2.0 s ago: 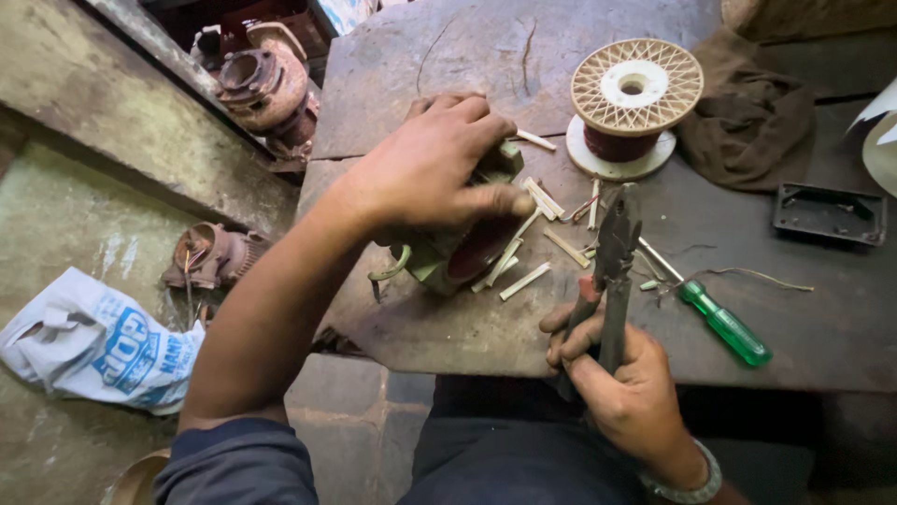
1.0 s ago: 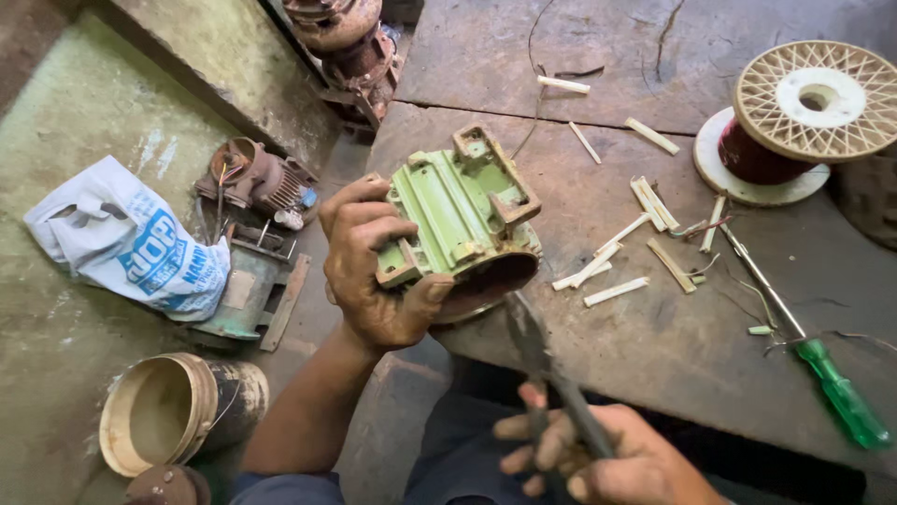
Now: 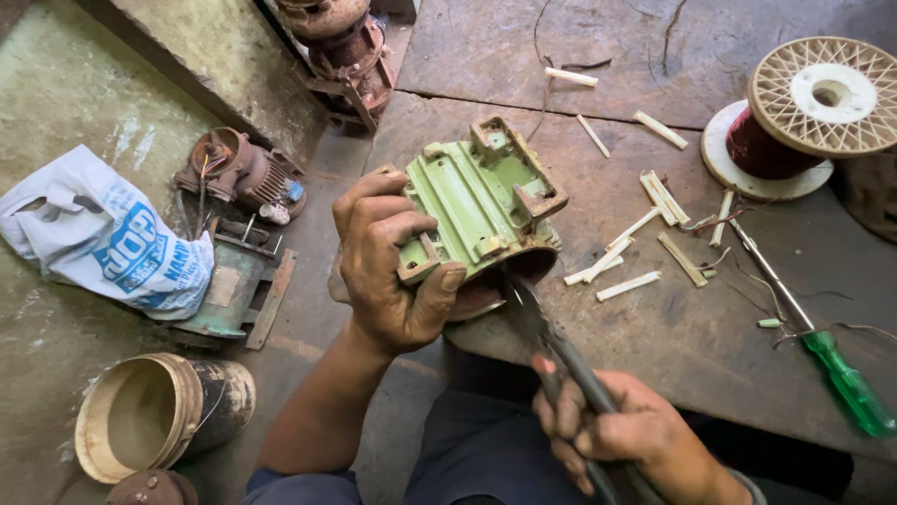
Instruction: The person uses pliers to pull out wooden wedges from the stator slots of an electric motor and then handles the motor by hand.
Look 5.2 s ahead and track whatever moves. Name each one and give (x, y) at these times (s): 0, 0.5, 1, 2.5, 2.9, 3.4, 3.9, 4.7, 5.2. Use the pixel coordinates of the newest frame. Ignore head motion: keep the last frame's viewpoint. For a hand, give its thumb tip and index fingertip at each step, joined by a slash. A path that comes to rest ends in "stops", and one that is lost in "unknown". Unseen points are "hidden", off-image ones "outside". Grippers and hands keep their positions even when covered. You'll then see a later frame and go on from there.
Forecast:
dark pliers: (549, 351) (668, 369) (526, 366) (534, 344) (510, 354) (517, 355) (516, 355) (512, 348) (512, 337)
left hand: (467, 266)/(430, 218) (457, 273)/(408, 209) (364, 219)/(429, 173) (361, 207)/(435, 165) (364, 218)/(444, 170) (363, 222)/(437, 184) (378, 206)/(438, 207) (363, 220)/(433, 210) (361, 214)/(436, 208)
right hand: (593, 445)/(575, 442) (713, 497)/(667, 478) (584, 476)/(518, 440) (567, 441)/(554, 432) (514, 434)/(506, 420) (526, 439)/(524, 439) (519, 457)/(518, 445) (564, 461)/(509, 426) (545, 434)/(532, 428)

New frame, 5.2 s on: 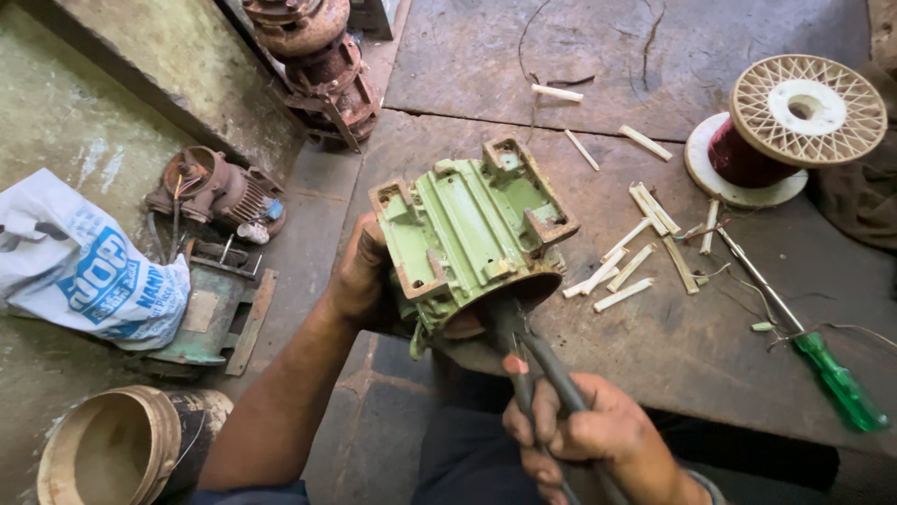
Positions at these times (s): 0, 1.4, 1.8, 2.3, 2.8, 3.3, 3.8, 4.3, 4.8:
green finned motor housing: (474, 238) (465, 252) (502, 238) (504, 250) (508, 251) (510, 245) (513, 239) (513, 247) (527, 241)
dark pliers: (524, 348) (603, 390) (532, 374) (526, 372) (513, 369) (526, 357) (532, 338) (681, 376) (707, 326)
cream slot wedge with flared end: hidden (537, 159) (550, 173) stops
left hand: (371, 232)/(440, 222) (487, 168)/(525, 141) (488, 198)/(505, 117) (549, 285)/(561, 152) (551, 275)/(558, 151) (549, 265)/(559, 147) (550, 278)/(556, 143) (550, 293)/(566, 139) (559, 285)/(573, 156)
right hand: (565, 442)/(550, 437) (615, 483)/(605, 479) (584, 471)/(531, 468) (591, 465)/(523, 434) (538, 460)/(527, 459) (565, 444)/(536, 414) (582, 407)/(561, 416) (719, 495)/(690, 483) (747, 448)/(694, 427)

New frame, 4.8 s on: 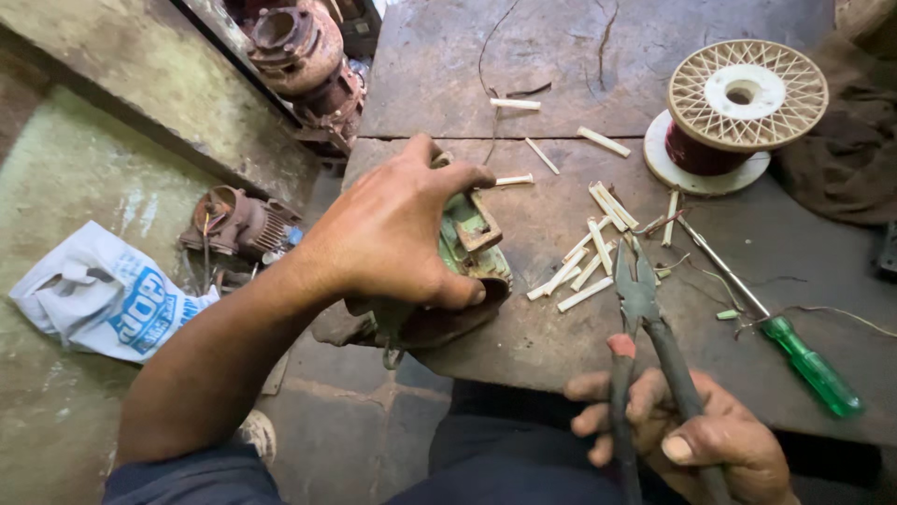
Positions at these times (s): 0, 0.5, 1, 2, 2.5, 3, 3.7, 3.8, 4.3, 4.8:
green finned motor housing: (435, 260) (509, 220) (465, 228) (407, 283) (435, 282) (445, 274) (438, 279) (437, 283) (441, 275) (442, 272)
dark pliers: (643, 323) (651, 290) (637, 296) (495, 391) (505, 384) (523, 370) (516, 370) (520, 369) (522, 367) (517, 375)
left hand: (470, 297)/(480, 173) (547, 233)/(538, 120) (473, 280)/(450, 151) (414, 368)/(326, 296) (419, 376)/(338, 284) (426, 369)/(351, 283) (421, 373)/(339, 288) (420, 375)/(342, 288) (430, 347)/(344, 284) (440, 344)/(348, 283)
right hand: (683, 445)/(638, 426) (643, 399)/(622, 381) (633, 402)/(618, 388) (562, 480)/(499, 468) (568, 468)/(490, 436) (591, 453)/(504, 427) (582, 460)/(507, 437) (579, 459)/(513, 438) (577, 450)/(534, 423) (542, 466)/(539, 458)

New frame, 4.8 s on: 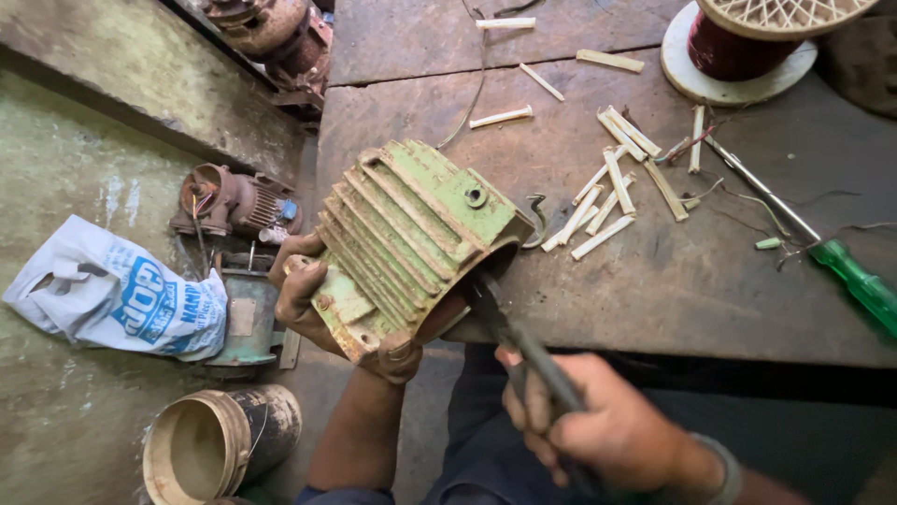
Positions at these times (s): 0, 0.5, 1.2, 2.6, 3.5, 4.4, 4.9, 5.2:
green finned motor housing: (418, 243) (406, 254) (399, 256) (395, 257) (405, 249) (406, 257) (410, 257) (413, 256)
dark pliers: (519, 344) (504, 349) (505, 353) (575, 387) (526, 344) (521, 348) (520, 356) (495, 365)
cream slot wedge: hidden hidden hidden (519, 298) (642, 201) stops
left hand: (422, 326)/(313, 267) (397, 354)/(303, 276) (393, 354)/(295, 278) (399, 372)/(290, 280) (233, 239)/(360, 196) (271, 278)/(359, 226) (273, 255)/(361, 212) (282, 259)/(367, 211)
right hand: (552, 439)/(548, 432) (562, 442)/(514, 435) (572, 448)/(508, 433) (619, 470)/(572, 435) (583, 447)/(512, 418) (556, 442)/(544, 436) (559, 435)/(541, 420) (519, 440)/(513, 444)

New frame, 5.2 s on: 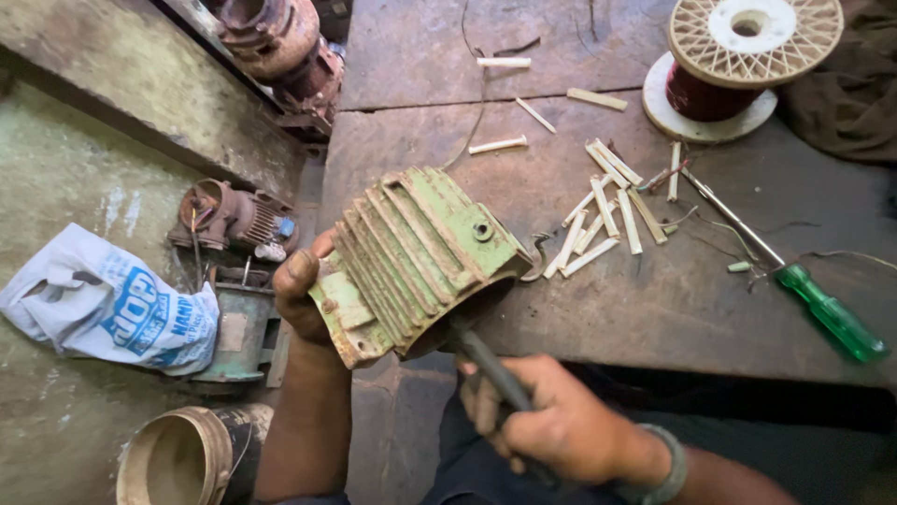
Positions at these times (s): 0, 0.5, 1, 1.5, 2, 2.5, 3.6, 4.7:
dark pliers: (491, 365) (490, 327) (542, 357) (544, 351) (521, 363) (509, 363) (494, 341) (736, 250)
left hand: (297, 257)/(377, 218) (298, 256)/(373, 235) (287, 257)/(376, 211) (288, 259)/(372, 222) (284, 264)/(374, 224) (284, 265)/(377, 224) (289, 266)/(373, 227) (402, 195)/(422, 182)
right hand: (511, 435)/(505, 439) (507, 393)/(470, 387) (592, 445)/(514, 399) (580, 435)/(533, 406) (537, 440)/(525, 422) (557, 455)/(497, 413) (515, 420)/(498, 422) (726, 379)/(689, 349)

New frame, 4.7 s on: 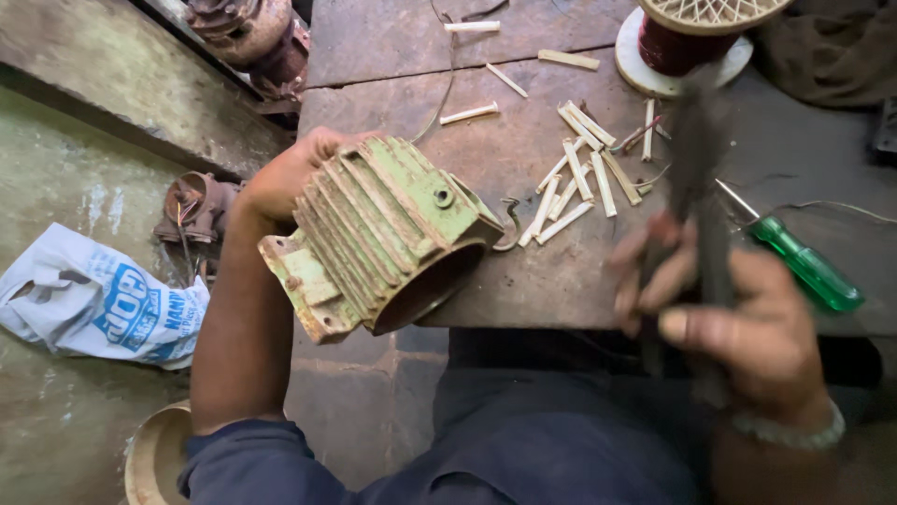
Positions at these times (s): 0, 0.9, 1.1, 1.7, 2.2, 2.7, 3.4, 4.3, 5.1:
dark pliers: (694, 210) (699, 187) (694, 195) (696, 189) (741, 173) (726, 181) (480, 351) (477, 346) (456, 343)
white slot wedge: hidden hidden hidden hidden (413, 123) (433, 116) stops
left hand: (370, 177)/(392, 164) (360, 210)/(372, 195) (359, 216)/(378, 193) (347, 218)/(353, 182) (347, 150)/(351, 120) (225, 240)/(341, 212) (248, 269)/(335, 216) (254, 263)/(344, 222) (255, 257)/(343, 222)
right hand: (687, 340)/(651, 313) (662, 294)/(638, 275) (660, 292)/(638, 272) (660, 288)/(638, 269) (657, 284)/(645, 228) (647, 275)/(649, 253) (543, 445)/(475, 417) (508, 416)/(494, 400) (519, 438)/(457, 413)

